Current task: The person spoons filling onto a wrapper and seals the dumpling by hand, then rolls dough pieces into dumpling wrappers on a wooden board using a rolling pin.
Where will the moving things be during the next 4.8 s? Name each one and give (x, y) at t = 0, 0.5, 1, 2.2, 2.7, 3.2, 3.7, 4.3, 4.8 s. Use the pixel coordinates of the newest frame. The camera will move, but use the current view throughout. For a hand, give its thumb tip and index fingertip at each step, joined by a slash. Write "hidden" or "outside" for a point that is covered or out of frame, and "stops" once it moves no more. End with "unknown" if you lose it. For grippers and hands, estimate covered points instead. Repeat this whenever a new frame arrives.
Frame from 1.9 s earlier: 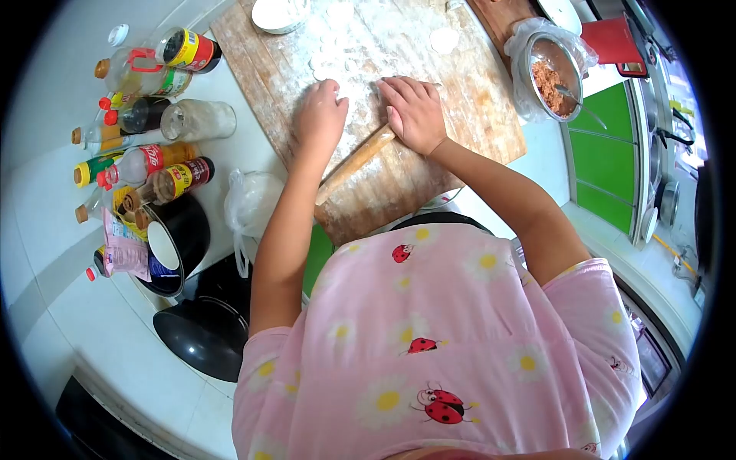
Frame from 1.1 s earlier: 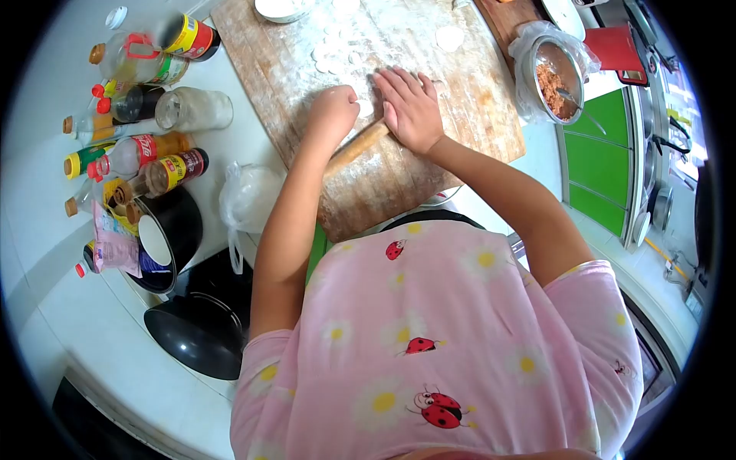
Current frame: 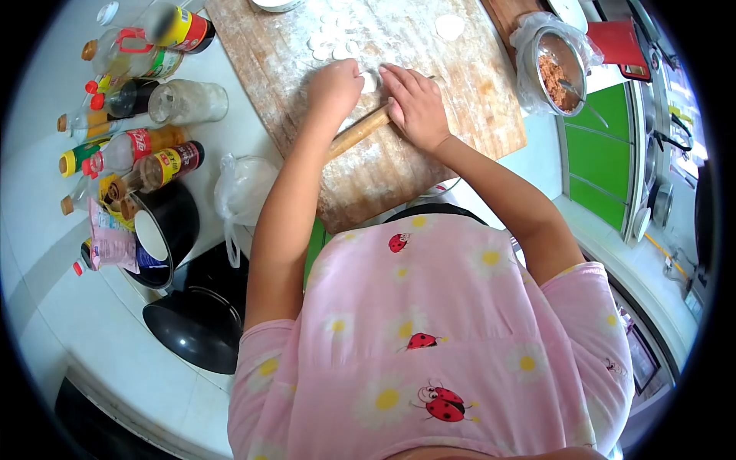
wooden rolling pin: (374, 121) (381, 116) (375, 116) (355, 103) (366, 119) (362, 117) (356, 106) (354, 111) (350, 115)
white dough wrapper: (367, 82) (367, 86) (372, 85) (364, 80) (363, 90) (358, 93) (350, 88) (352, 91) (342, 96)
left hand: (354, 74)/(348, 76) (361, 87)/(357, 91) (364, 78)/(361, 79) (362, 85)/(359, 85) (357, 82)/(355, 87) (348, 93)/(346, 96) (344, 91)/(343, 92) (345, 93)/(341, 98) (336, 94)/(330, 93)
right hand: (391, 101)/(383, 71) (406, 89)/(401, 59) (397, 78)/(392, 53) (372, 62)/(368, 33) (386, 101)/(380, 73) (379, 96)/(372, 68) (362, 81)/(357, 53) (365, 101)/(360, 71) (363, 113)/(357, 80)

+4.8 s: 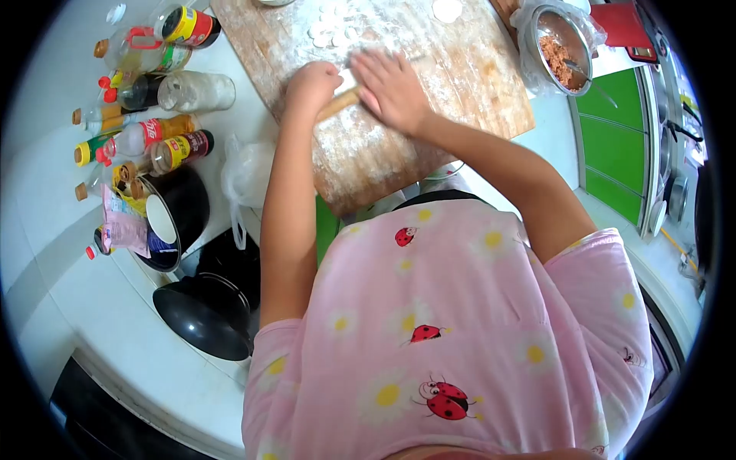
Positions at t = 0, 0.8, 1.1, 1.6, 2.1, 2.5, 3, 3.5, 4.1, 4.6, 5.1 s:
wooden rolling pin: (350, 98) (351, 97) (378, 110) (376, 106) (371, 117) (399, 110) (405, 107) (401, 111) (405, 109) stops
white dough wrapper: (344, 82) (328, 92) (367, 67) (453, 17) stops
white dough wrapper: hidden hidden hidden hidden hidden hidden hidden (342, 54) (349, 47) (356, 41) (373, 75)
left hand: (337, 78)/(332, 79) (328, 86)/(322, 91) (371, 50)/(372, 51) (361, 13)/outside (315, 30)/(294, 11) (351, 61)/(334, 43) (377, 45)/(375, 38) outside (373, 32)/(372, 33) (373, 59)/(374, 49) (376, 82)/(374, 73)
right hand: (363, 95)/(355, 64) (354, 99)/(349, 63) (401, 128)/(382, 102) (400, 110)/(376, 94) (402, 115)/(379, 95) (431, 106)/(415, 88) (435, 104)/(420, 87) (436, 106)/(421, 87) (436, 107)/(422, 88) (434, 109)/(422, 87) (433, 90)/(430, 81)

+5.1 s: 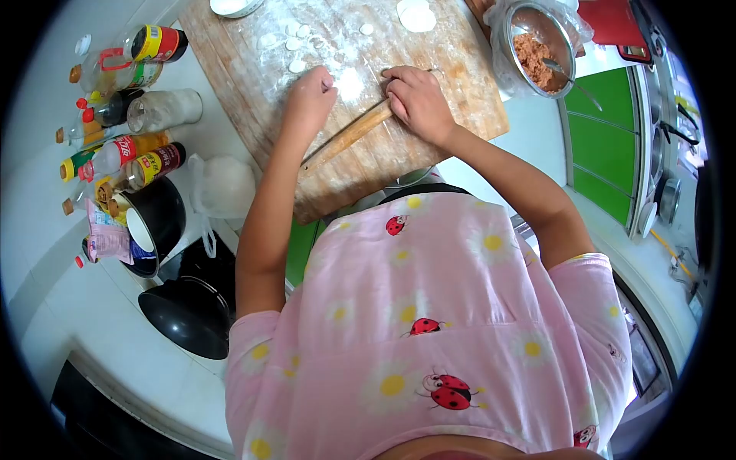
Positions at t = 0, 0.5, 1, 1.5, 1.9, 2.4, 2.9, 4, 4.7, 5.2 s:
wooden rolling pin: (368, 121) (369, 117) (374, 129) (370, 108) (369, 120) (363, 120) (358, 116) (361, 128) (361, 133) (374, 142)
white dough wrapper: (332, 84) (349, 99) (349, 81) (361, 91) (364, 100) (363, 94) (355, 94) (356, 104) (358, 107) (344, 87)
left hand: (334, 91)/(333, 81) (351, 93)/(345, 99) (347, 77)/(346, 78) (358, 93)/(353, 95) (360, 94)/(355, 94) (359, 94)/(358, 95) (354, 93)/(349, 96) (346, 97)/(346, 100) (348, 102)/(347, 104) (342, 98)/(336, 98)
right hand: (393, 97)/(389, 88) (379, 91)/(368, 63) (392, 116)/(381, 87) (382, 73)/(374, 46) (384, 90)/(374, 61) (373, 85)/(363, 58) (368, 83)/(357, 55) (374, 107)/(363, 79) (375, 114)/(367, 86) (394, 139)/(387, 105)

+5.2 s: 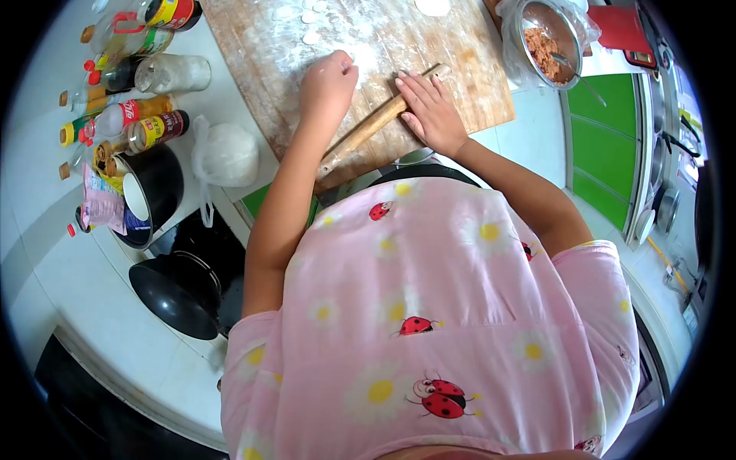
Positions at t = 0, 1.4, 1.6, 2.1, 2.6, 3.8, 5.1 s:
wooden rolling pin: (383, 116) (376, 104) (381, 119) (373, 98) (380, 117) (388, 131) (400, 123)
white dough wrapper: (358, 60) (368, 92) (375, 97) (367, 83) (364, 99) (363, 100) (436, 2)
left hand: (355, 70)/(348, 70) (361, 84)/(357, 90) (365, 92)/(363, 98) (365, 84)/(360, 87) (355, 89)/(352, 93) (353, 98)/(350, 96) (399, 4)/outside
right hand: (403, 115)/(398, 81) (385, 70)/(376, 42) (397, 89)/(388, 63) (368, 62)/(362, 34) (390, 102)/(382, 73) (406, 134)/(397, 100) (425, 117)/(409, 95)

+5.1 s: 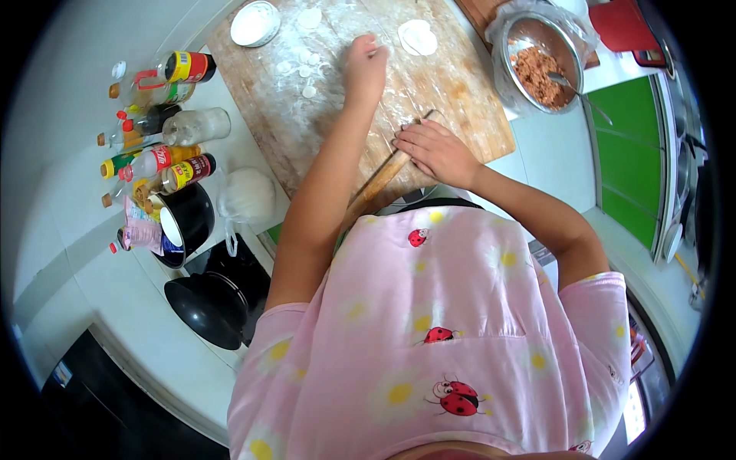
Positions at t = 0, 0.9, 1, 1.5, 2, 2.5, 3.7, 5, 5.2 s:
wooden rolling pin: (391, 168) (366, 118) (364, 119) (372, 137) (362, 131) (362, 132) (378, 155) (372, 151) (368, 146)
white dough wrapper: (309, 92) (354, 104) (353, 104) (356, 111) (356, 107) (355, 111) (347, 104) (361, 137) (360, 133)
left hand: (381, 50)/(372, 40) (359, 109)/(357, 108) (358, 108)/(356, 111) (358, 112)/(357, 110) (364, 110)/(359, 111) (359, 108)/(355, 109) (344, 99)/(346, 96) (353, 126)/(353, 129) (358, 128)/(360, 131)
right hand: (416, 160)/(397, 141) (361, 69)/(357, 50) (359, 70)/(354, 49) (384, 110)/(373, 86) (367, 92)/(356, 69) (373, 103)/(363, 79) (400, 139)/(393, 115) (378, 111)/(370, 86) (371, 106)/(360, 81)

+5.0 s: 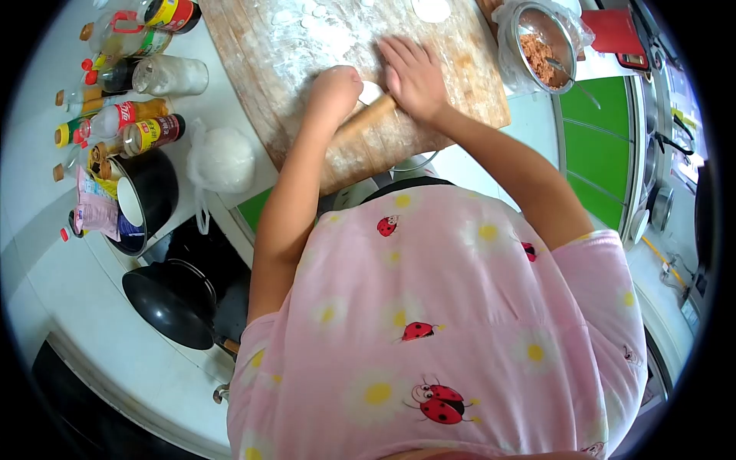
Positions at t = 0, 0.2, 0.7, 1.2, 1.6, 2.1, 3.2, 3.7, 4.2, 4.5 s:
wooden rolling pin: (377, 109) (374, 104) (370, 102) (377, 117) (371, 115) (358, 105) (354, 107) (371, 124) (384, 133) (392, 130)
white dough wrapper: (369, 92) (371, 86) (367, 85) (370, 89) (367, 93) (354, 90) (350, 91) (349, 98) (348, 93) (445, 21)
left hand: (356, 83)/(354, 87) (363, 85)/(363, 89) (361, 82)/(361, 84) (362, 86)/(360, 92) (359, 89)/(356, 92) (345, 89)/(345, 89) (346, 92)/(345, 95) (341, 92)/(342, 96) (337, 87)/(340, 86) (415, 5)/(414, 7)
right hand: (389, 68)/(383, 42) (382, 62)/(374, 35) (379, 64)/(372, 38) (395, 93)/(385, 67) (386, 90)/(377, 64) (363, 68)/(354, 40) (356, 74)/(348, 47) (386, 113)/(375, 83) (407, 135)/(396, 101) (411, 132)/(398, 103)

